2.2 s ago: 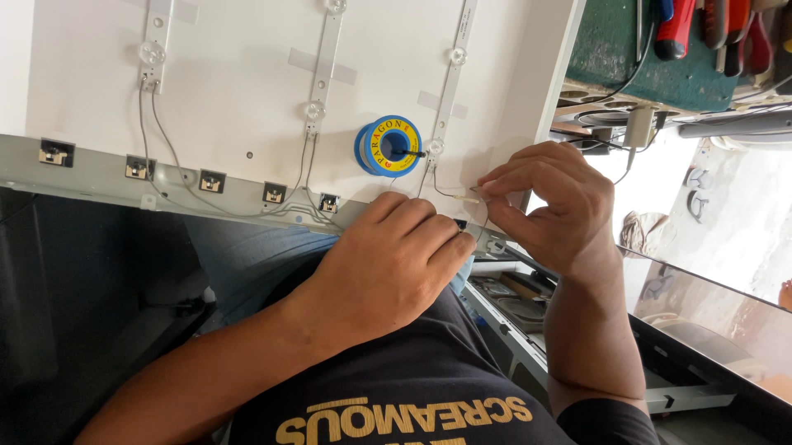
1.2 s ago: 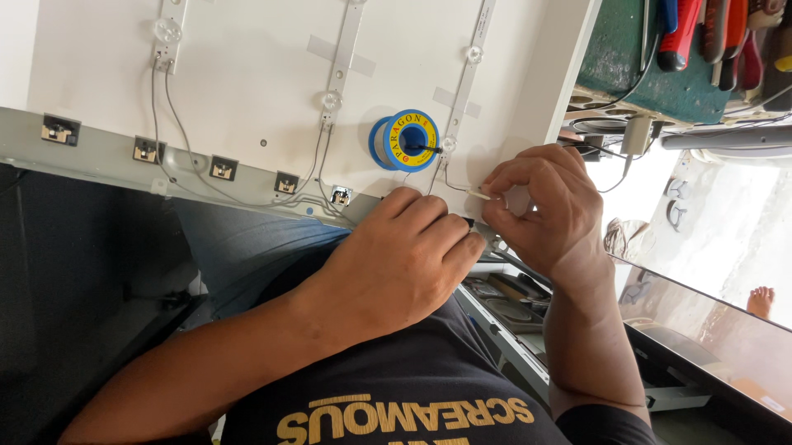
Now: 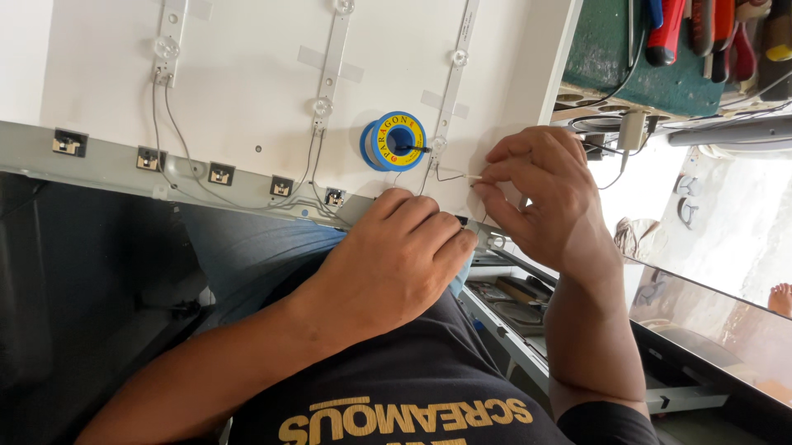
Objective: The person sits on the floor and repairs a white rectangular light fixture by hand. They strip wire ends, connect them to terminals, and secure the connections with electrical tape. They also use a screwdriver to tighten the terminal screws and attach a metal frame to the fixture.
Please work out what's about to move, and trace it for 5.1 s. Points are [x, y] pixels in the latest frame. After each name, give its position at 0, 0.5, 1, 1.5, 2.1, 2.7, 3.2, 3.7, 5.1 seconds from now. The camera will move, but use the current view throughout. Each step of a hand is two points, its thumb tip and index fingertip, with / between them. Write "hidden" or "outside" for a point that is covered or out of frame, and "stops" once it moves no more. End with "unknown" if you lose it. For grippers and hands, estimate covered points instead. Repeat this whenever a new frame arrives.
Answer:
white LED backlight panel: [287, 101] [287, 101] [287, 101] [305, 37] outside [302, 5] [295, 9] stops
thin gray wire: [470, 177] [471, 189] [495, 218] [456, 184] [441, 184] [439, 187] [439, 190] [443, 191] [448, 187]
left hand: [464, 231]/[455, 246] [463, 231]/[452, 242] [484, 184]/[482, 194] [456, 161]/[454, 196] [462, 177]/[480, 187] [483, 188]/[471, 181] [475, 184]/[467, 187] [473, 183]/[463, 192] [484, 181]/[463, 194]
right hand: [479, 181]/[487, 180] [480, 188]/[491, 183] [545, 166]/[549, 160] [457, 208]/[468, 212] [423, 199]/[420, 192] [451, 191]/[446, 196] [454, 198]/[446, 205] [446, 203]/[438, 210] [444, 197]/[434, 201]

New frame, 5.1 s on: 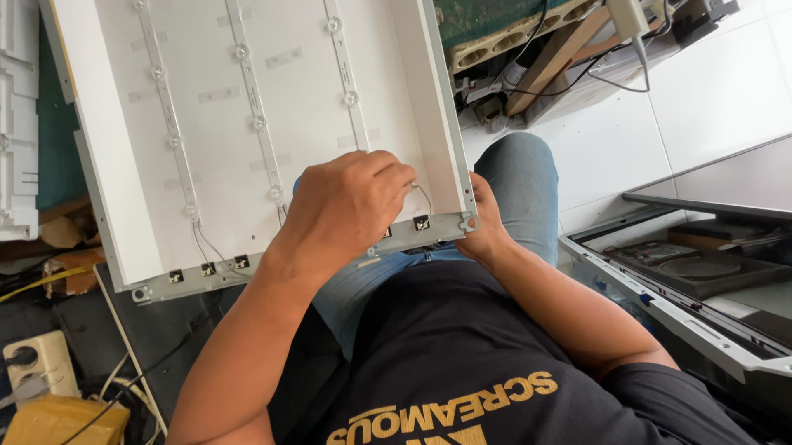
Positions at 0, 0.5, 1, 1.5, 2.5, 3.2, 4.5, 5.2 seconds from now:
white LED backlight panel: [257, 130] [254, 127] [254, 135] [249, 139] [252, 149] [249, 147] [256, 138] [254, 140]
left hand: [399, 178]/[388, 197] [392, 188]/[396, 189] [346, 170]/[363, 169] [374, 176]/[395, 189] [396, 182]/[392, 191] [340, 196]/[364, 191] [379, 196]/[399, 194] [369, 207]/[394, 190]
right hand: [436, 192]/[434, 200] [433, 195]/[431, 194] [432, 206]/[434, 177] [433, 209]/[444, 202] [429, 201]/[441, 196] [434, 206]/[441, 180] [437, 190]/[429, 179] [432, 194]/[417, 174]

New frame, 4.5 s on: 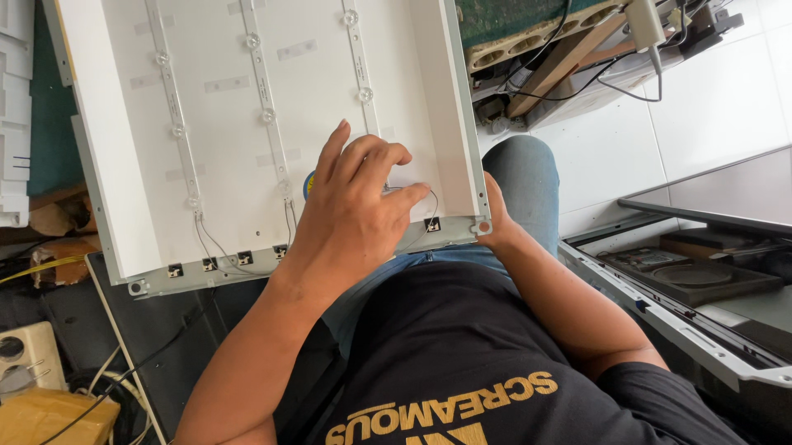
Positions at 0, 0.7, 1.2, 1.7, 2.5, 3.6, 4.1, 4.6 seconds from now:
white LED backlight panel: [270, 126] [267, 128] [265, 129] [237, 123] [237, 123] [243, 33] [248, 25] [254, 144]
blue solder spool: [309, 185] [309, 185] [309, 185] [309, 185] outside outside outside hidden
left hand: [395, 192]/[417, 191] [385, 203]/[411, 187] [375, 199]/[404, 185] [304, 233]/[289, 196] outside [8, 159]/[21, 165] [72, 236]/[135, 266] unknown
right hand: [447, 188]/[439, 177] [441, 191]/[426, 171] [442, 196]/[437, 163] [521, 157]/[519, 151] [400, 212]/[375, 197] [500, 152]/[486, 127] [498, 130]/[489, 121] [475, 202]/[482, 192]

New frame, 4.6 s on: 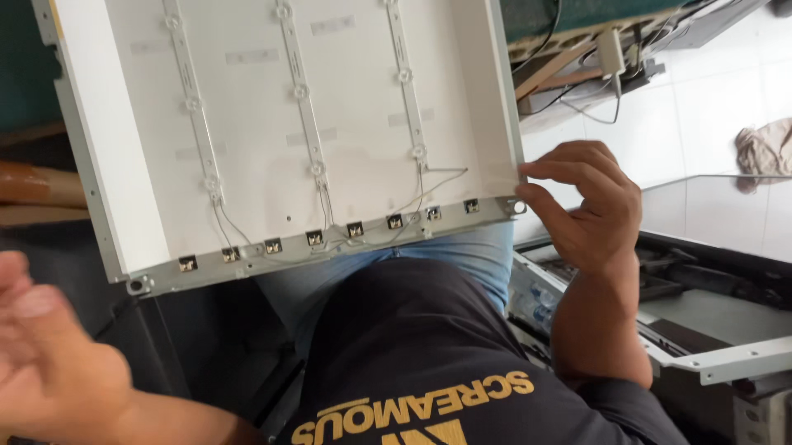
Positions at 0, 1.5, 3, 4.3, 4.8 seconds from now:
right hand: [515, 185]/[524, 174] [462, 185]/[461, 177] [448, 200]/[465, 184] [446, 239]/[442, 219] [442, 239]/[438, 218]

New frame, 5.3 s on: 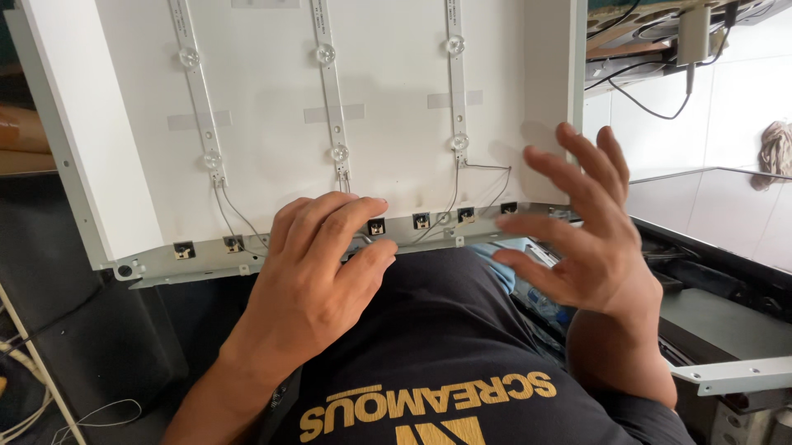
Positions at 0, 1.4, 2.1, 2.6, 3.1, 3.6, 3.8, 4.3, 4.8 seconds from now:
roll of beige tape: hidden outside [375, 289] [394, 277] [400, 258] [428, 284] [397, 270] [336, 244] [342, 254]
left hand: [375, 240]/[379, 254] outside [394, 319]/[391, 306] [400, 306]/[401, 299] [406, 283]/[402, 265] [423, 296]/[432, 285] [405, 279]/[414, 268] [345, 258]/[333, 224] [349, 266]/[336, 226]

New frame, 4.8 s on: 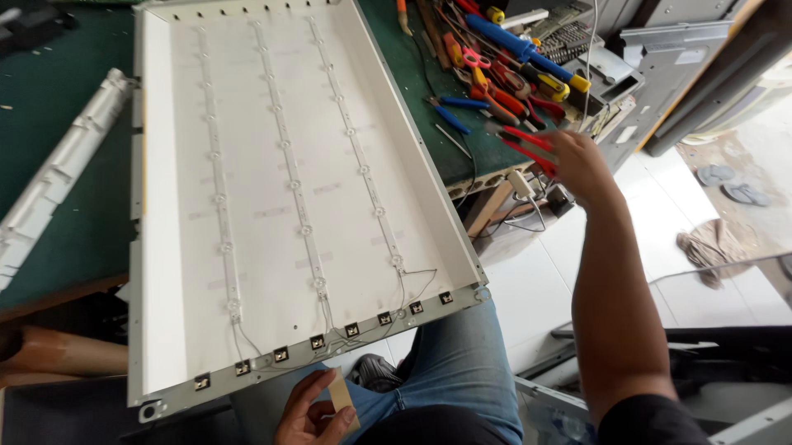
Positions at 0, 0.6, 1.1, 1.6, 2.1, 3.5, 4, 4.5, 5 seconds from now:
roll of beige tape: [340, 400] [377, 387] [380, 410] [390, 411] [373, 414] [115, 409] hidden hidden hidden
red utility knife: [526, 146] [477, 395] [410, 384] [425, 391] [409, 376] [570, 339] [519, 150] hidden hidden
small piece of beige tape: hidden hidden hidden hidden hidden hidden hidden [333, 428] [350, 386]
left hand: [348, 412]/[333, 375] [384, 396]/[367, 363] [397, 428]/[380, 386] [400, 426]/[389, 396] [386, 422]/[377, 390] [142, 412]/[125, 423] unknown
right hand: [552, 141]/[535, 141] [470, 416]/[452, 379] [388, 399]/[389, 374] [400, 395]/[401, 371] [392, 391]/[397, 363] [567, 347]/[542, 333] [516, 161]/[521, 144] [433, 359]/[428, 336] [350, 399]/[357, 389]

